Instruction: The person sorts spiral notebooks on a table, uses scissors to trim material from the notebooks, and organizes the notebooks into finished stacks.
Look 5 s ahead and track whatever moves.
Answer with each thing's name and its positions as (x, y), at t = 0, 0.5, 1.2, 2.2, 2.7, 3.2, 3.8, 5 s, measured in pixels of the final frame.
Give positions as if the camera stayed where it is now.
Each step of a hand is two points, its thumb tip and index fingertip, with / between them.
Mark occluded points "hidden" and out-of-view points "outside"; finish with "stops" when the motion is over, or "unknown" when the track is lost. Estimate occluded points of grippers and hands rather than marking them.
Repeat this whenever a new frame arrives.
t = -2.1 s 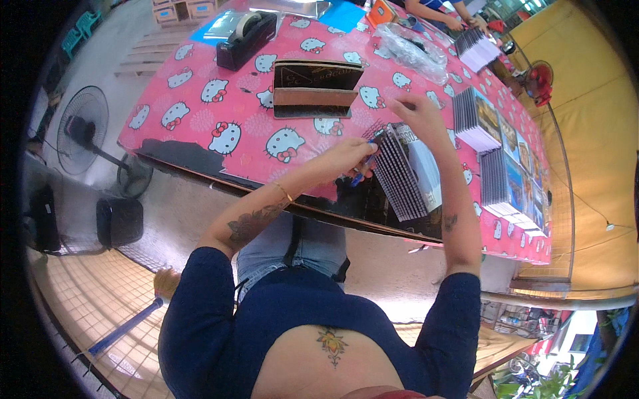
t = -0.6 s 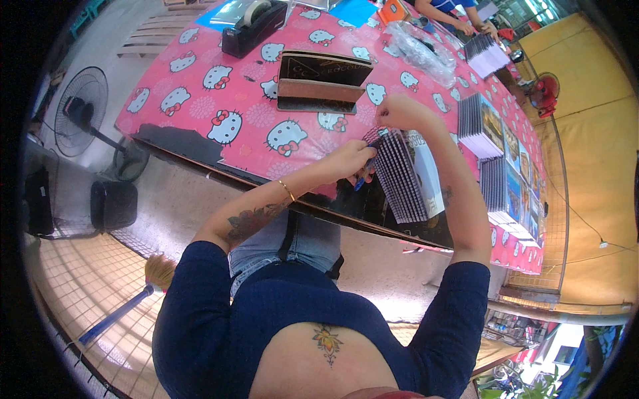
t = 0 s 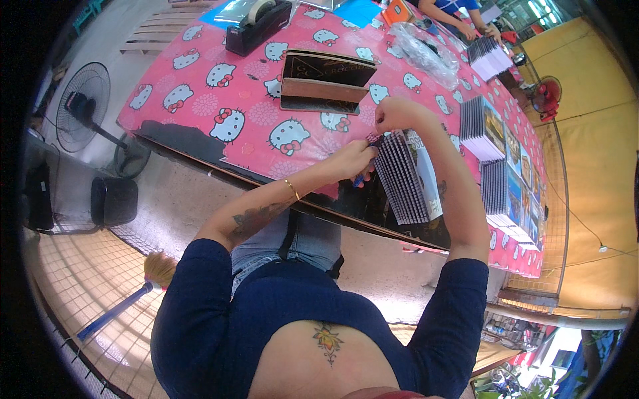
blue-handled cutting pliers: (367, 163) (366, 159) (362, 172) (361, 174) (361, 173) (363, 171) (362, 171) (316, 140)
left hand: (376, 151)/(373, 161) (374, 153)/(371, 163) (369, 156)/(367, 166) (366, 158)/(365, 170) (369, 155)/(367, 168) (369, 155)/(368, 164) (365, 158)/(366, 166) (316, 139)/(317, 147)
right hand: (380, 129)/(383, 123) (378, 132)/(379, 124) (376, 134)/(378, 127) (369, 135)/(376, 132) (370, 140)/(377, 135) (371, 140)/(374, 134) (369, 146)/(373, 135) (471, 72)/(462, 75)

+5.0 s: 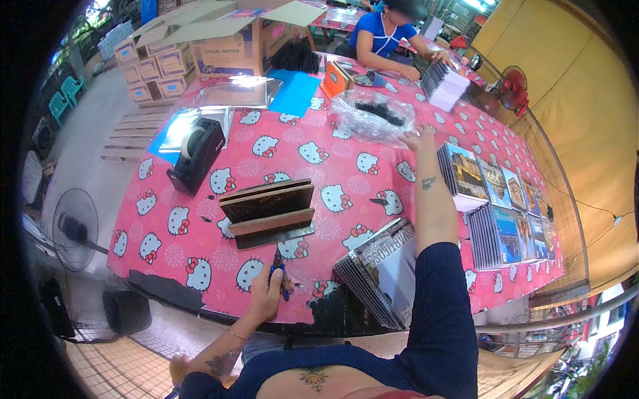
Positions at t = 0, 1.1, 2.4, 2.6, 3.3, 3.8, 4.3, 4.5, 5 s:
blue-handled cutting pliers: (279, 270) (331, 271) (324, 276) (327, 271) (323, 275) (324, 269) (321, 274) (325, 269) (322, 277)
left hand: (277, 271)/(282, 276) (323, 264)/(331, 265) (319, 270)/(326, 269) (323, 274)/(322, 276) (320, 273)/(321, 279) (321, 274)/(320, 271) (317, 270)/(319, 272) (317, 271)/(317, 273) (315, 267)/(320, 277)
right hand: (423, 118)/(415, 122) (354, 264)/(352, 240) stops

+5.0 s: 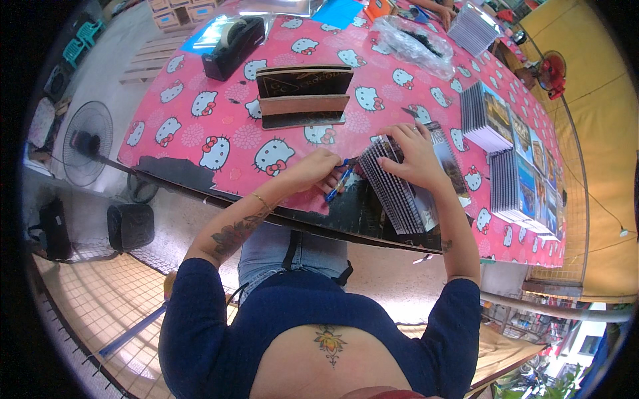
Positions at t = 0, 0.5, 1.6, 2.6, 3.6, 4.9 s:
spiral notebook stack with waterfall cover: (412, 183) (412, 182) (411, 182) (417, 177) (416, 176) (451, 94)
brown cardboard holder: (304, 97) (304, 97) (304, 97) (307, 92) (317, 30) (317, 30)
left hand: (340, 159)/(343, 173) (340, 163)/(340, 173) (340, 161)/(341, 173) (309, 99)/(322, 71) (362, 156)/(363, 156) (427, 88)/(422, 78)
right hand: (383, 160)/(384, 134) (384, 160)/(384, 135) (383, 160)/(384, 134) (475, 202)/(480, 188) (453, 225)/(436, 213) (443, 135)/(449, 134)

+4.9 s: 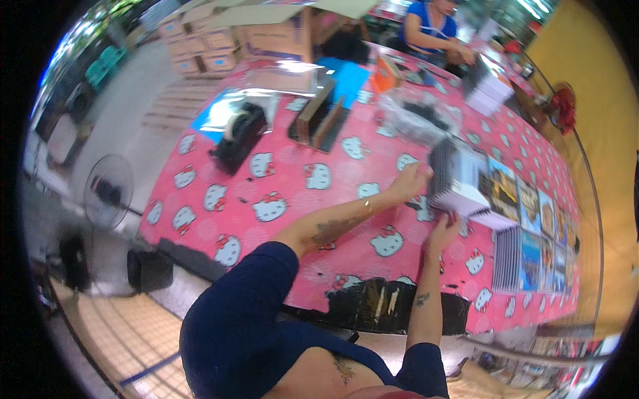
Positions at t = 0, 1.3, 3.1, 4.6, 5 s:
black tape dispenser: (239, 138) (298, 155) (291, 164) stops
stack of clear plastic sleeves: (230, 112) (230, 112) (230, 112) (244, 109) (241, 109)
green plastic stool: hidden (324, 344) (346, 347) hidden hidden
left hand: (432, 178)/(428, 163) (297, 194)/(282, 171) (275, 204)/(276, 189) (275, 134)/(276, 125) (272, 124)/(272, 118)
right hand: (448, 219)/(455, 216) (310, 366)/(308, 359) (388, 339)/(381, 330) (397, 314)/(402, 325) (397, 314)/(408, 329)

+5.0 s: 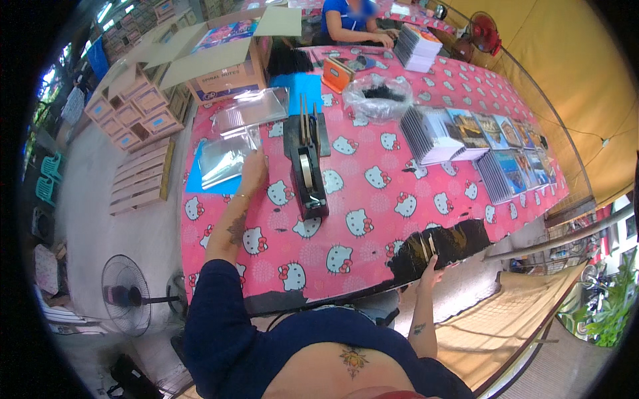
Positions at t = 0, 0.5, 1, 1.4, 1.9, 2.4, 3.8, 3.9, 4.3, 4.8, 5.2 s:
brown cardboard holder: (307, 130) (307, 130) (307, 130) (309, 133) (344, 130) (335, 123) (334, 118) stops
black tape dispenser: (309, 181) (309, 181) (312, 189) (311, 199) (309, 181) (307, 162) (298, 159) stops
stack of clear plastic sleeves: (230, 158) (255, 183) (255, 183) (255, 183) (255, 183) (255, 183) (400, 269) (428, 283) (368, 83) (408, 136) (318, 341)
left hand: (265, 158)/(261, 153) (273, 190)/(265, 181) (330, 216)/(303, 211) (326, 231)/(301, 225) (326, 211)/(303, 205) (326, 188)/(305, 182) (389, 258)/(396, 235) (408, 267)/(422, 239) (435, 180)/(435, 170) (382, 221)/(380, 198) (282, 336)/(278, 327)
right hand: (436, 256)/(449, 264) (431, 189)/(437, 183) (355, 172)/(354, 151) (322, 152)/(319, 145) (317, 146)/(317, 139) (331, 156)/(327, 142) (403, 262)/(397, 240) (420, 272)/(417, 255) (534, 260)/(537, 252) (508, 274)/(508, 268) (440, 271)/(436, 264)

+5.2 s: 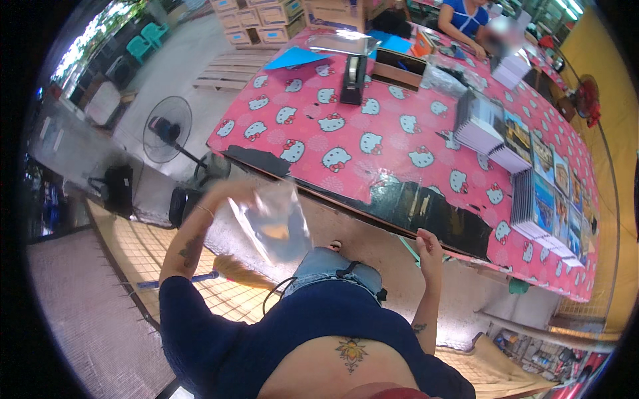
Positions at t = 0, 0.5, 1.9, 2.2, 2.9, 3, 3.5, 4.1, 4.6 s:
black tape dispenser: (353, 79) (353, 79) (353, 79) (353, 79) (347, 69) (342, 71) stops
stack of clear plastic sleeves: (274, 221) (293, 91) (334, 155) (334, 153) (330, 156) (330, 156) (379, 116) (384, 182) (389, 192)
left hand: (250, 187)/(254, 182) (279, 149)/(289, 132) (327, 129)/(331, 117) (326, 131)/(327, 110) (353, 91)/(340, 81) (349, 92)/(336, 83) (332, 99)/(341, 99) (395, 216)/(400, 193) (384, 162)/(393, 161)
right hand: (419, 239)/(420, 231) (370, 190)/(371, 181) (380, 168)/(389, 165) (346, 181)/(364, 177) (340, 206)/(338, 196) (340, 201)/(340, 192) (420, 165)/(439, 153) (413, 215)/(407, 204) (406, 222)/(402, 215)

